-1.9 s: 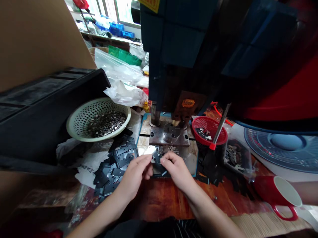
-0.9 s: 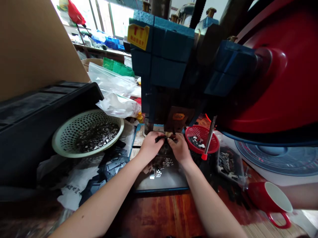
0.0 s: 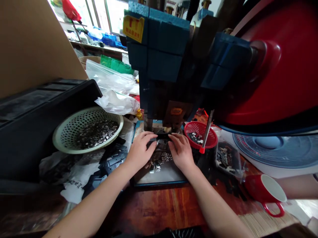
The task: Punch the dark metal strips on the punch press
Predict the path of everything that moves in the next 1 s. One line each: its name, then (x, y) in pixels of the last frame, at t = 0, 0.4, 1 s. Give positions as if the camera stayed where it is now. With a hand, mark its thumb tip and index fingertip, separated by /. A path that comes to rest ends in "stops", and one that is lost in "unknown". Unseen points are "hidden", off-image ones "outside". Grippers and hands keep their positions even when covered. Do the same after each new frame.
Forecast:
left hand: (155, 142)/(158, 137) (153, 148)/(156, 142) (138, 167)/(142, 158)
right hand: (171, 143)/(168, 136) (165, 144)/(165, 135) (176, 156)/(175, 146)

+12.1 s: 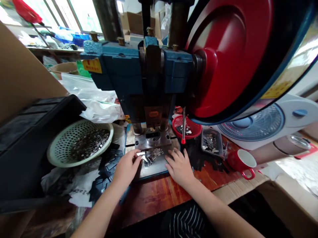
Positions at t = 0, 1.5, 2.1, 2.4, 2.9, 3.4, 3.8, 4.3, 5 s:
dark metal strip: hidden hidden hidden hidden hidden hidden hidden (112, 166) (119, 174)
left hand: (140, 157)/(141, 153) (144, 136)/(144, 136) (148, 134)/(149, 134) (147, 134)/(149, 132) (137, 139)/(137, 136) (122, 170)/(122, 165) (108, 185)/(109, 182) (113, 167)/(112, 166) (125, 175)/(124, 169)
right hand: (168, 164)/(165, 158) (152, 140)/(150, 137) (156, 140)/(153, 135) (152, 140)/(152, 136) (189, 141)/(179, 141) (186, 141)/(177, 142) (158, 133)/(159, 134) (180, 145)/(179, 144) (162, 156)/(161, 158)

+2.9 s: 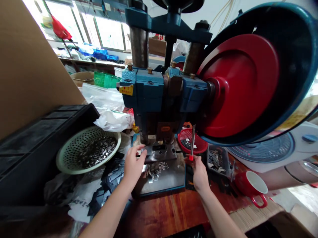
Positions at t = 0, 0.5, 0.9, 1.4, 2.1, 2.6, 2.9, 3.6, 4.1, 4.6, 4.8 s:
dark metal strip: hidden hidden hidden (116, 176) (125, 186) (147, 173) (149, 170) (151, 178) (153, 175) (156, 170) (160, 154)
left hand: (146, 150)/(145, 147) (128, 182)/(128, 176) (111, 198)/(112, 194) (117, 177)/(115, 176) (131, 188)/(129, 181) (141, 172)/(142, 168) (141, 172)/(144, 166) (149, 179)/(149, 172) (145, 179)/(148, 175) (152, 174)/(152, 166) (157, 156)/(158, 153)
right hand: (197, 157)/(186, 156) (193, 157)/(183, 156) (165, 146)/(166, 147) (187, 161)/(186, 158) (167, 170)/(166, 173) (162, 151)/(159, 148) (165, 157)/(161, 155) (160, 170)/(153, 172) (162, 170)/(156, 172) (163, 171)/(159, 165) (165, 154)/(162, 153)

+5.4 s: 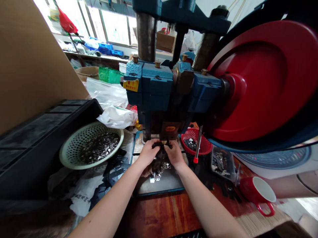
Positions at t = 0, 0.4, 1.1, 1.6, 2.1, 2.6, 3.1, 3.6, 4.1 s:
left hand: (159, 146)/(162, 142) (150, 173)/(153, 168) (151, 197)/(160, 190) (149, 187)/(152, 179) (153, 162)/(154, 158) (155, 149)/(156, 147) (159, 144)/(160, 144) (159, 145)/(161, 143) (142, 154)/(141, 149)
right hand: (166, 145)/(164, 144) (179, 168)/(176, 166) (176, 188)/(173, 177) (176, 191)/(174, 181) (170, 149)/(168, 150) (163, 152)/(161, 148) (166, 152)/(163, 147) (163, 152)/(162, 146) (199, 160)/(189, 160)

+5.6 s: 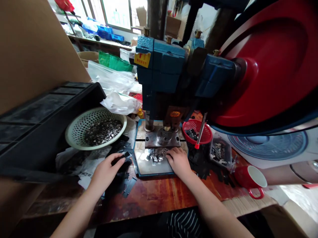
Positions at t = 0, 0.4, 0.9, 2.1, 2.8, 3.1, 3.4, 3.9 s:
dark metal strip: (118, 159) (138, 158) (149, 156) (152, 162) (165, 136) (165, 130) (165, 130) (165, 134)
left hand: (124, 159)/(123, 156) (141, 158)/(141, 153) (141, 150)/(150, 150) (148, 150)/(157, 155) (164, 139)/(166, 137) (162, 133)/(164, 131) (162, 131)/(164, 127) (150, 158)/(147, 156)
right hand: (168, 155)/(166, 154) (171, 139)/(168, 139) (169, 133)/(167, 133) (160, 164)/(154, 157) (169, 137)/(168, 136) (168, 132)/(168, 131) (168, 132)/(167, 129) (181, 157)/(178, 157)

